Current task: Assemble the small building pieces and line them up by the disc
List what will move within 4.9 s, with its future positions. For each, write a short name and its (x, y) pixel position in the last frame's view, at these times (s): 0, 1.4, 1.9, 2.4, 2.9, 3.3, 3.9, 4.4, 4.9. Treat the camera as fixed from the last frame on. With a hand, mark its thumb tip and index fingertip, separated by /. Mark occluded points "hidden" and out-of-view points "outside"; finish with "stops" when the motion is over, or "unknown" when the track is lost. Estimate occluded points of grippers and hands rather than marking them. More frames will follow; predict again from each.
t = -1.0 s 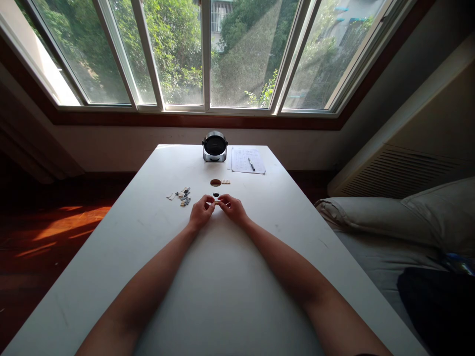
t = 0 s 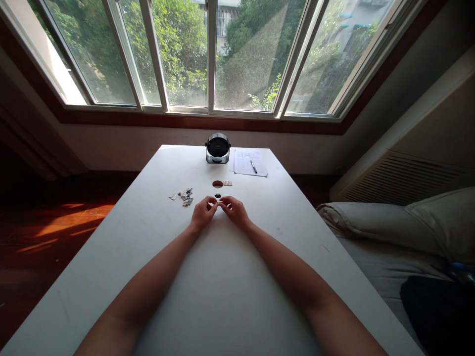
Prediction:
small beige building piece: (218, 202) hidden (237, 184) stops
left hand: (218, 205)/(217, 204) (216, 206)/(218, 206) (216, 206)/(217, 204) (216, 205)/(217, 203) (199, 198)/(201, 196) (181, 199)/(182, 194) (183, 198)/(183, 198) (186, 205)/(187, 201) (185, 202)/(185, 200)
right hand: (221, 204)/(220, 202) (240, 191)/(238, 190) (238, 188)/(237, 183) (237, 187)/(237, 183) (238, 187)/(239, 180) (235, 189)/(236, 183) (220, 199)/(218, 195) (219, 200)/(216, 199) (219, 201)/(216, 200)

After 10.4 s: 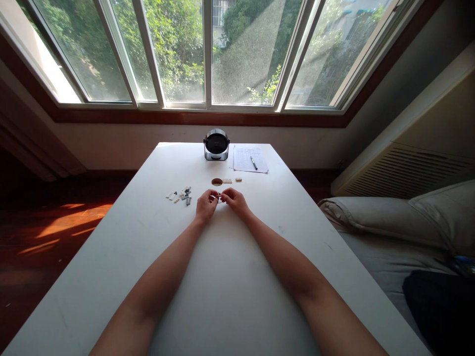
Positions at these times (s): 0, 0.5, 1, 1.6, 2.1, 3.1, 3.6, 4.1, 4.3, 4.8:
small beige building piece: (220, 196) (219, 195) (219, 195) (218, 196) (236, 185) (240, 181) (239, 180) hidden hidden hidden
right hand: (223, 195)/(223, 196) (221, 197)/(222, 197) (221, 198)/(223, 198) (221, 197)/(220, 195) (236, 188)/(237, 187) (242, 184)/(240, 178) stops

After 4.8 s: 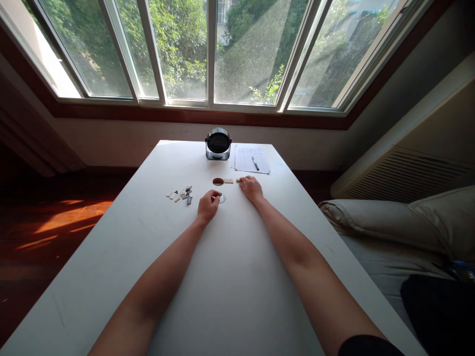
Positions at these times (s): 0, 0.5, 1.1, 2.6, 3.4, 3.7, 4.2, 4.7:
small cream building piece: hidden hidden hidden (179, 197) (216, 199) (216, 201) (219, 219) (221, 211)
left hand: (219, 197)/(221, 197) (219, 197)/(221, 197) (219, 198)/(221, 197) (180, 199)/(177, 200) (218, 200)/(218, 200) (217, 201)/(217, 201) (220, 221)/(218, 218) (217, 212)/(218, 212)
right hand: (241, 184)/(240, 180) (242, 185)/(240, 180) (243, 184)/(240, 181) (234, 187)/(230, 187) (222, 193)/(222, 196) stops

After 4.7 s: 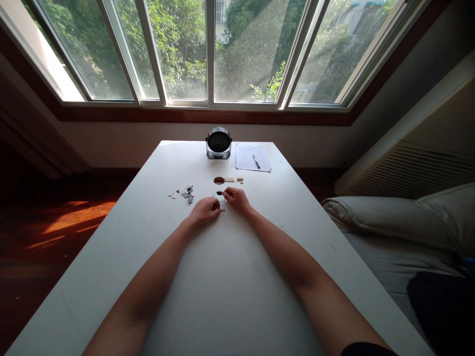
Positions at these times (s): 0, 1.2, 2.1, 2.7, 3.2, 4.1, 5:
small cream building piece: (222, 210) (215, 199) (216, 198) (216, 198) (216, 198) (238, 186) hidden
left hand: (218, 210)/(219, 210) (215, 200)/(215, 200) stops
right hand: (224, 194)/(226, 197) (218, 198)/(218, 199) (218, 199)/(219, 198) (218, 199)/(219, 198) (219, 198)/(218, 198) (239, 187)/(240, 187) (233, 189)/(237, 185)

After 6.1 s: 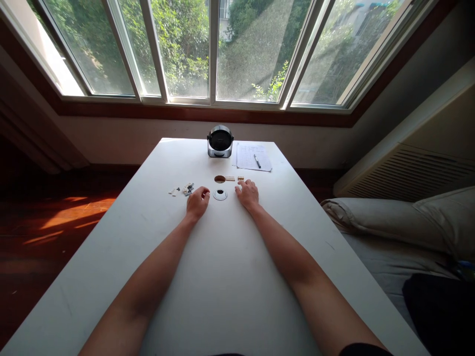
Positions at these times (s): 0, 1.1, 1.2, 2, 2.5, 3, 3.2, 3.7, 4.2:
left hand: (208, 194)/(209, 193) (178, 192)/(183, 189) (183, 190)/(185, 190) (177, 194)/(183, 186) (176, 195)/(181, 191) (181, 196)/(185, 197) (181, 192)/(185, 188) (176, 193)/(181, 191) (183, 204)/(187, 202)
right hand: (238, 187)/(239, 184) (229, 191)/(228, 191) stops

